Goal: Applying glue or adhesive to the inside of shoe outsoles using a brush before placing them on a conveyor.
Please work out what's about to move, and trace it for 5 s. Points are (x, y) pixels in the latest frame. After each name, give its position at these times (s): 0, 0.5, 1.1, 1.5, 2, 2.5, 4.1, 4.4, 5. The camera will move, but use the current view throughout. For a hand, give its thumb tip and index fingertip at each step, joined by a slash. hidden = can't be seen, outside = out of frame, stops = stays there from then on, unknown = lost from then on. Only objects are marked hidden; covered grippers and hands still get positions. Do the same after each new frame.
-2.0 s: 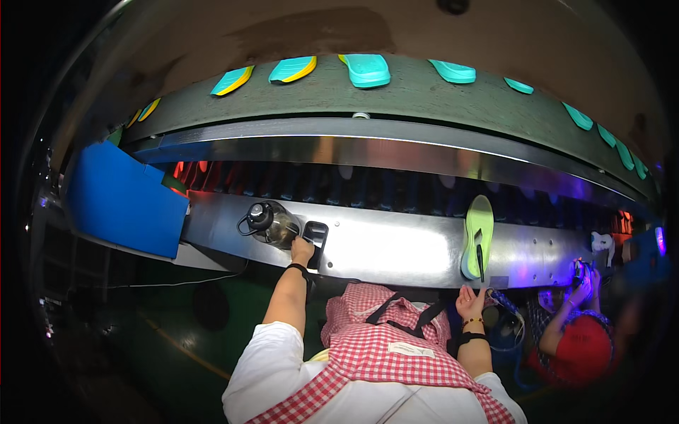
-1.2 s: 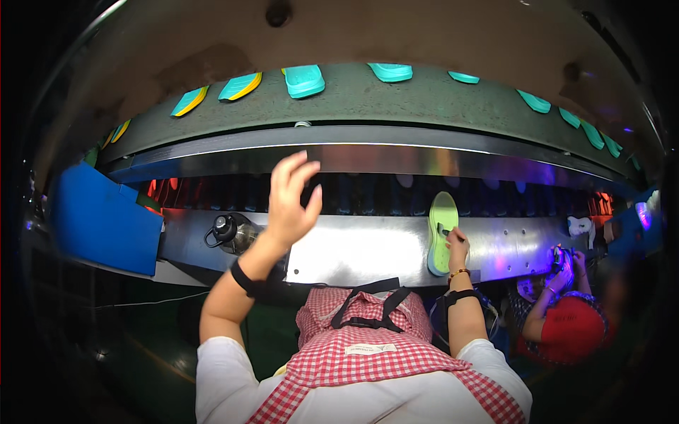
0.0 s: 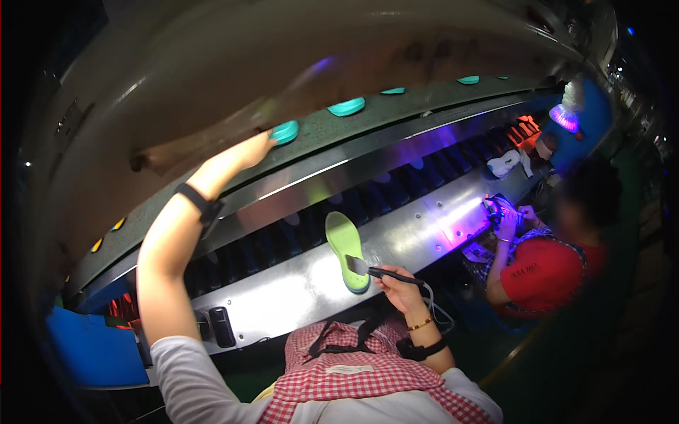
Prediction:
black-handled glue brush: (380, 272) (358, 257) (293, 285) (282, 279) (313, 340) (286, 328) (309, 345) (319, 348) (327, 323)
teal and yellow outsole: (282, 132) (219, 224) (281, 312) (281, 317) (260, 311) (272, 318) (239, 284) (277, 307) (270, 330)
left hand: (279, 146)/(271, 140) (229, 268)/(227, 246) (238, 310)/(276, 284) (244, 310)/(278, 289) (226, 311)/(253, 290) (231, 312)/(263, 288) (213, 328)/(240, 297) (247, 321)/(279, 312) (226, 341)/(260, 321)
right hand: (386, 279)/(384, 269) (364, 261)/(357, 249) (298, 286)/(290, 278) (282, 280)/(278, 273) (305, 338)/(295, 334) (283, 339)/(271, 332) (308, 350)/(291, 343) (327, 359)/(308, 354) (332, 328)/(314, 326)

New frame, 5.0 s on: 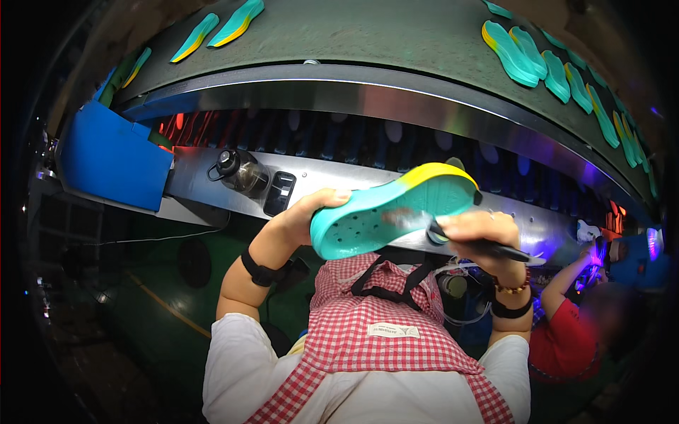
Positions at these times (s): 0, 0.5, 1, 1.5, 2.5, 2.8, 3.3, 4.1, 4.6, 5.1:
black-handled glue brush: (458, 237) (425, 230) (437, 246) (439, 283) (451, 261) (460, 292) (462, 281) (496, 186) (499, 175) (512, 184)
teal and yellow outsole: (393, 212) (371, 213) (365, 207) (362, 188) (418, 148) (446, 171) (441, 242) (434, 221) (415, 165) (319, 5)
left hand: (340, 195)/(378, 200) (331, 174)/(391, 175) (309, 178)/(376, 162) (303, 170)/(375, 147) (363, 169)/(409, 155) (393, 163)/(435, 171) (431, 223)/(439, 224) (409, 211)/(436, 208) (377, 154)/(413, 156) (458, 55)/(431, 25)
right hand: (453, 246)/(449, 233) (417, 238)/(414, 223) (423, 256)/(422, 241) (426, 288)/(420, 273) (447, 269)/(442, 256) (449, 301)/(447, 291) (476, 286)/(456, 282) (496, 186)/(492, 177) (492, 212)/(492, 211) (502, 195)/(502, 194)

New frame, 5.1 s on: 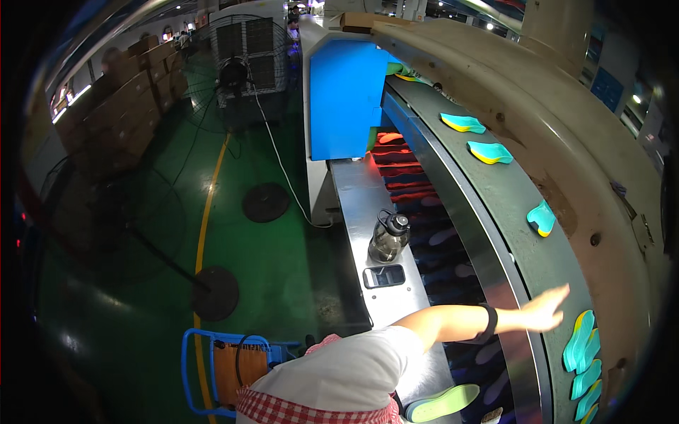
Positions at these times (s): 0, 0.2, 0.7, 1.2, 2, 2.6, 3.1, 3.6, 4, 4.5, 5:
black-handled glue brush: (492, 417) (490, 416) (484, 423) (486, 422) outside (479, 395) (461, 414) outside (460, 422) (459, 412) outside
teal and yellow outsole: (577, 340) (577, 340) (577, 337) (551, 349) (466, 392) (463, 392) (468, 381) (486, 374) (491, 351) (516, 362) (505, 404)
left hand: (557, 317)/(565, 287) (542, 373)/(573, 338) (552, 368)/(571, 345) (539, 360)/(541, 343) (459, 374)/(454, 399) (453, 350)/(464, 381) (457, 334)/(468, 370) (467, 321)/(486, 363) (467, 292)/(500, 330) (471, 332)/(488, 357) (474, 378)/(467, 396)
right hand: (479, 417)/(480, 417) (477, 409)/(478, 409) (469, 407)/(477, 402) (481, 403)/(498, 391) outside (474, 391)/(479, 386) (451, 410)/(460, 402) (436, 417)/(447, 411) (439, 423)/(451, 417) (453, 419)/(462, 408) outside

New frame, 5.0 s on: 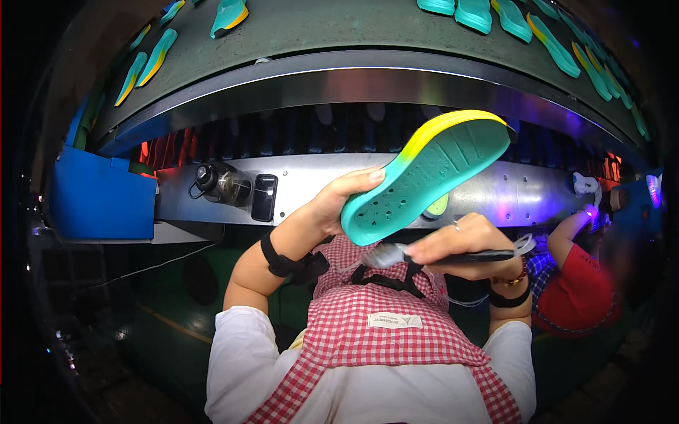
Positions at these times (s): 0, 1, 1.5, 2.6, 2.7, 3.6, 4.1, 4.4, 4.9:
black-handled glue brush: (437, 257) (453, 244) (411, 262) (414, 227) (417, 209) (426, 255) (431, 240) (448, 226) (418, 217)
teal and yellow outsole: (424, 176) (349, 179) (339, 173) (353, 122) (354, 115) (412, 190) (396, 203) (385, 198) (398, 183)
left hand: (378, 172)/(411, 176) (292, 147)/(355, 141) (289, 155)/(350, 139) (306, 145)/(365, 125) (301, 144)/(362, 121) (377, 174)/(403, 176) (378, 191)/(394, 190) (368, 188)/(384, 185) (361, 177)/(388, 179)
right hand: (429, 266)/(422, 255) (441, 253)/(440, 235) (402, 258)/(399, 247) (409, 230)/(403, 214) (411, 227)/(405, 212) (427, 261)/(409, 256) (447, 248)/(426, 245) (447, 236)/(434, 225) (416, 224)/(410, 214)

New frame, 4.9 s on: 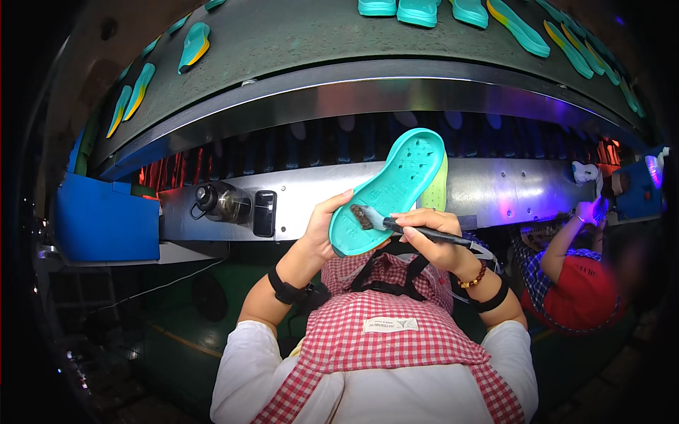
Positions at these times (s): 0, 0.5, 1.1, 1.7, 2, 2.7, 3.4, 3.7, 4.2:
black-handled glue brush: (408, 227) (409, 231) (409, 232) (413, 219) (421, 192) (448, 212) (463, 204) (466, 215) (467, 212)
teal and yellow outsole: (388, 193) (386, 193) (386, 196) (375, 197) (377, 208) (357, 189) (214, 51) stops
teal and yellow outsole: (377, 7) (377, 7) (377, 7) (377, 7) (377, 7) (377, 7) (377, 7) (322, 7) (353, 10)
left hand: (350, 191)/(379, 190) (354, 193)/(383, 192) (350, 196)/(380, 195) (346, 196)/(373, 193) (355, 205)/(378, 202) (323, 192)/(345, 182) (375, 41)/(341, 12) (366, 28)/(345, 6) (385, 44)/(379, 30)
right hand: (407, 234)/(400, 225) (407, 236)/(402, 227) (410, 240)/(406, 230) (413, 223)/(407, 215) (418, 197)/(417, 185) (474, 198)/(451, 202) (469, 211)/(469, 196) (471, 222)/(472, 208) (471, 221)/(472, 206)

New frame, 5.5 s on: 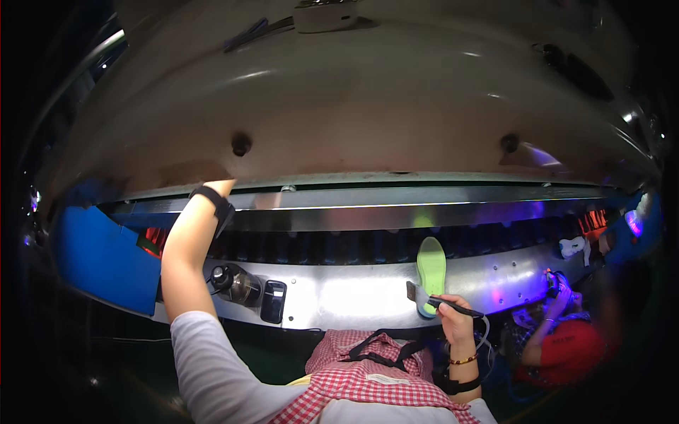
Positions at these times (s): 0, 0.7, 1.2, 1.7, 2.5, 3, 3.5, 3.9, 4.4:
black-handled glue brush: (440, 303) (391, 202) (376, 209) (412, 237) (478, 314) (463, 314) (422, 296) (412, 273) (414, 325)
teal and yellow outsole: hidden (318, 203) (331, 217) (296, 206) (276, 198) (262, 192) stops
teal and yellow outsole: hidden (420, 176) (420, 176) (420, 176) (409, 176) (361, 218) (378, 300) (391, 304) (369, 300)
left hand: (263, 189)/(260, 169) (282, 223)/(294, 183) (290, 229)/(300, 190) (280, 220)/(261, 176) (402, 176)/(395, 155) (334, 241)/(330, 226) (371, 311)/(395, 295) (359, 288)/(404, 283) (332, 285)/(377, 279)
right hand: (442, 306)/(442, 296) (387, 200)/(388, 193) (366, 201)/(371, 196) (437, 242)/(427, 234) (487, 321)/(487, 312) (468, 319)/(468, 307) (427, 298)/(423, 288) (408, 276)/(406, 268) (411, 333)/(404, 323)

